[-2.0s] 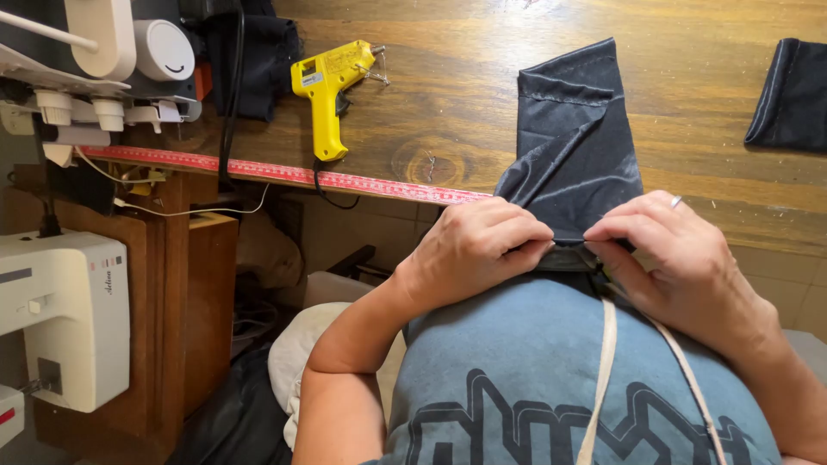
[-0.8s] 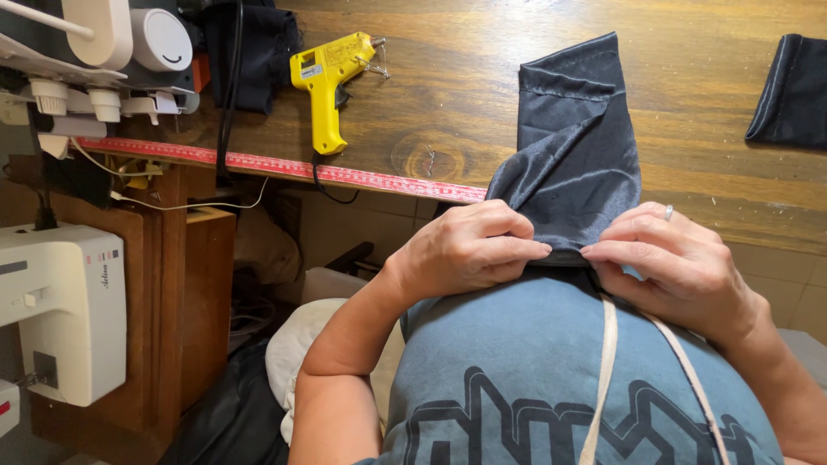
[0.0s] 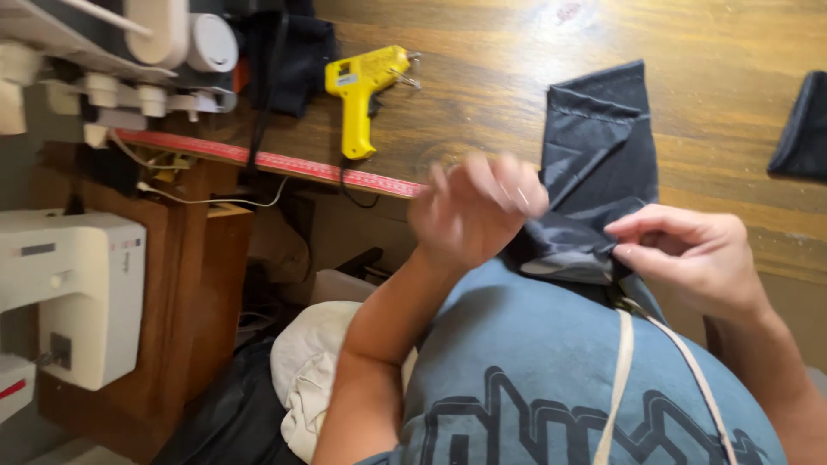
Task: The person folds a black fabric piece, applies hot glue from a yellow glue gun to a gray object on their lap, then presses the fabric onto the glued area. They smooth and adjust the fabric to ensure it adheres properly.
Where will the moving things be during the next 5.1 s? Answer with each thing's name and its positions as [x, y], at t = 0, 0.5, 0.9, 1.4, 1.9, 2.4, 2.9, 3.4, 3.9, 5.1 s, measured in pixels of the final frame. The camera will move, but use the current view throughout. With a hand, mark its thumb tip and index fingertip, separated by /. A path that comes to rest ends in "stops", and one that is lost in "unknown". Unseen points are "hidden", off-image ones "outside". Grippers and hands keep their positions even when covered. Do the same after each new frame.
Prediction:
black satin fabric piece: [594, 174] [596, 147] [659, 103] stops
yellow hot glue gun: [362, 90] [362, 90] [362, 90] [362, 90] [362, 90] [362, 90] [362, 90] [362, 90] [362, 90] [582, 159]
left hand: [437, 182]/[492, 203] [417, 106]/[445, 109] [575, 131]/[638, 97] [476, 87]/[549, 73] [469, 68]/[523, 60] [472, 77]/[518, 67] [480, 78]/[540, 70] [511, 89]/[567, 92] [484, 77]/[527, 82] [551, 203]/[583, 172]
right hand: [618, 253]/[614, 231] [663, 127]/[672, 114] [633, 122]/[569, 110] [570, 142]/[575, 128] [576, 147]/[567, 141] [562, 153]/[562, 142] [582, 148]/[570, 146] [581, 141]/[582, 162] [583, 148]/[585, 158] [562, 226]/[543, 241]

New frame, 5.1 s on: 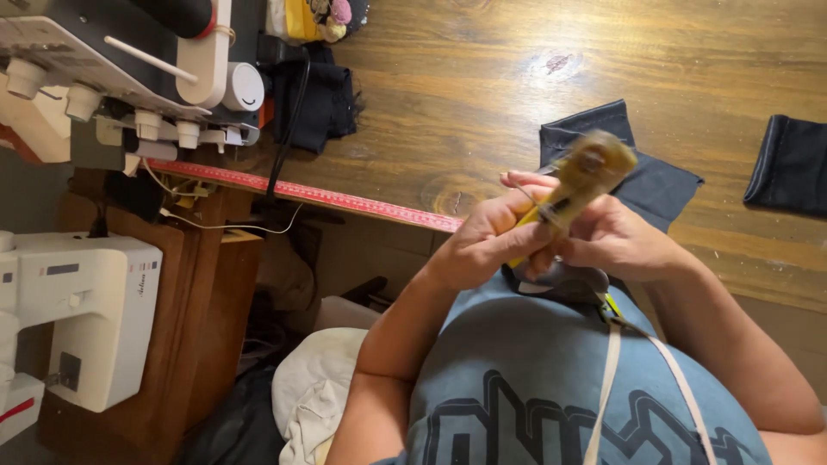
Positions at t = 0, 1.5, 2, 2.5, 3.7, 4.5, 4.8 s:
yellow hot glue gun: [571, 191] [766, 390] [752, 285] [743, 369] [712, 337] [751, 340] [708, 354]
right hand: [555, 249]/[539, 264] [807, 431]/[789, 432] [766, 361]/[717, 346] [782, 409]/[763, 418] [770, 374]/[751, 401] [730, 378]/[700, 332] [681, 374]/[673, 340]

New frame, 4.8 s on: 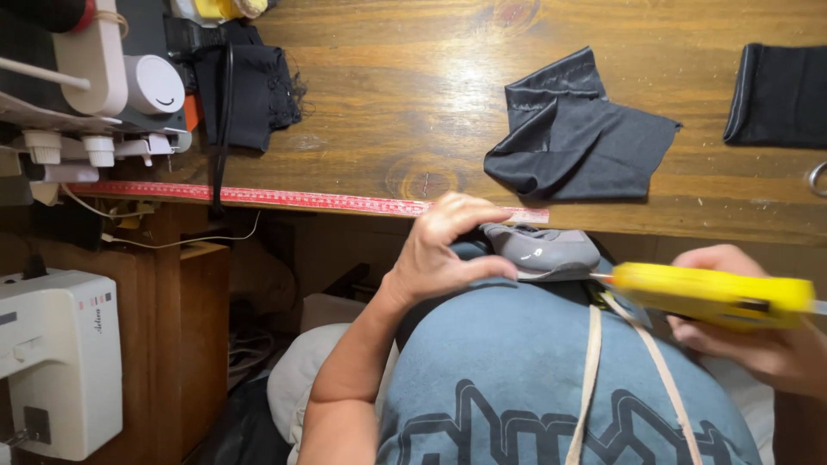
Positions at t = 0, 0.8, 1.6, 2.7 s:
yellow hot glue gun: [717, 297] [692, 283] [697, 291] [694, 290]
left hand: [520, 275]/[515, 215] [536, 284]/[546, 235] [490, 180]/[483, 164] [511, 149]/[498, 138]
right hand: [681, 317]/[669, 283] [667, 319]/[664, 307] [673, 327]/[670, 317] [668, 326]/[670, 326]

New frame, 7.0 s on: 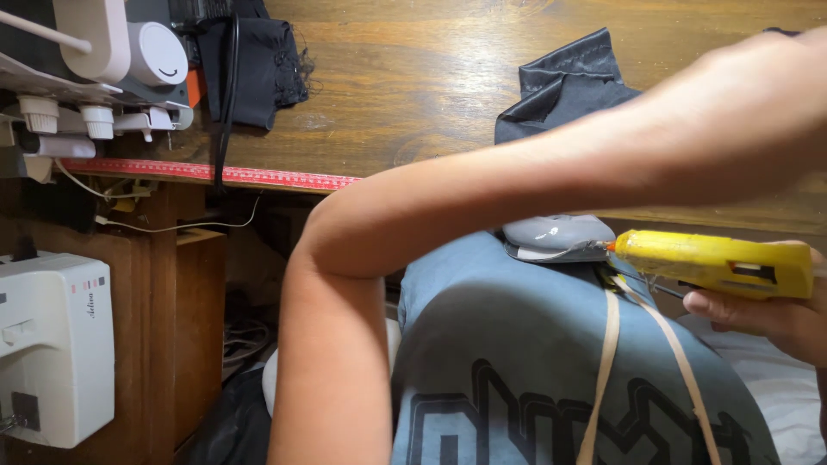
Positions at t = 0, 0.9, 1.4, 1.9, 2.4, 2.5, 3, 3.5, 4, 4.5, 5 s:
black satin fabric piece: [569, 93] [569, 93] [569, 93] [582, 117] [639, 110] [645, 107] [562, 98] [643, 83] [593, 106] [604, 150] [600, 150]
yellow hot glue gun: [717, 262] [702, 261] [701, 262] [766, 240] [778, 197] [763, 188] [724, 138] [742, 138] stops
left hand: outside/[809, 137] [498, 134]/[488, 127] [504, 136]/[494, 127] [540, 123]/[517, 91] [567, 97]/[553, 92] [567, 116]/[555, 112] [496, 72]/[496, 76] [525, 114]/[538, 115] [533, 171]/[545, 162] [535, 224]/[554, 228] [528, 224]/[552, 235]
right hand: [689, 296]/[684, 269] [679, 298]/[678, 296] [680, 297]/[673, 288] [736, 264]/[711, 248] [734, 226]/[729, 228] [730, 216]/[731, 200] [747, 136]/[727, 159] [620, 150]/[651, 94] [611, 156]/[619, 147] [660, 217]/[640, 220] [637, 233]/[627, 235]

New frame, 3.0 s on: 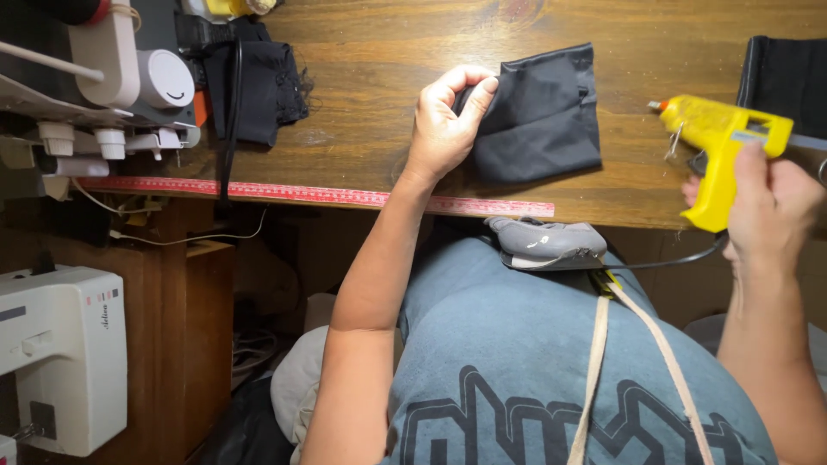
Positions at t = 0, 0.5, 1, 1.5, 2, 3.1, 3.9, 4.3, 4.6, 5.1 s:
black satin fabric piece: [540, 119] [566, 121] [556, 127] [575, 168] [574, 168] [582, 165] [596, 161] [598, 161] [590, 162] [591, 152]
left hand: [492, 83]/[493, 88] [520, 125]/[533, 126] [529, 181]/[541, 172] [531, 234]/[550, 238] [524, 233]/[549, 244] [548, 268]/[553, 254] [573, 294]/[583, 255] [552, 234]/[552, 222] [581, 254]/[578, 234] [580, 254]/[581, 233]
right hand: [748, 140]/[729, 163] [617, 158]/[645, 103] [608, 164]/[616, 155] [657, 225]/[638, 227] [636, 241]/[625, 243] [623, 270]/[601, 248] [619, 269]/[605, 252] [617, 267]/[595, 251] [638, 257]/[632, 247] [594, 254]/[598, 244]

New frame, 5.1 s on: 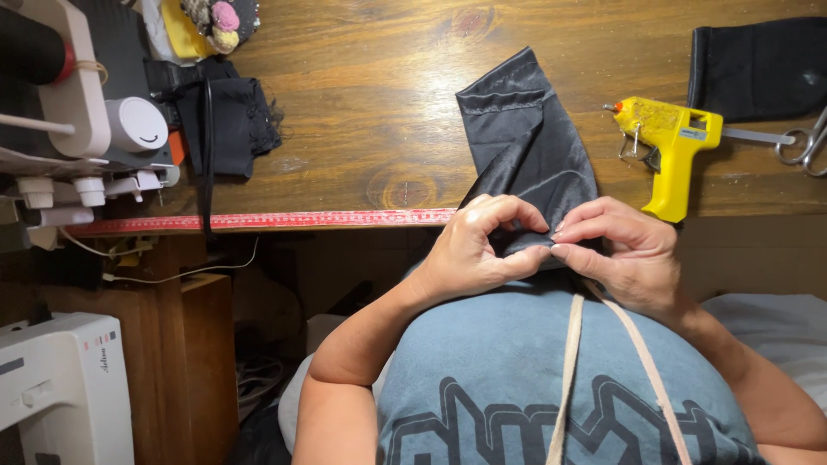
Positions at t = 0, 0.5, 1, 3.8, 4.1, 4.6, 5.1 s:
black satin fabric piece: [530, 155] [525, 157] [523, 158] [543, 143] stops
right hand: [557, 250]/[559, 240] [556, 252]/[559, 239] [565, 244]/[567, 229] [470, 237]/[455, 214] [671, 248]/[631, 234] [663, 232]/[627, 238] [654, 235]/[627, 243]

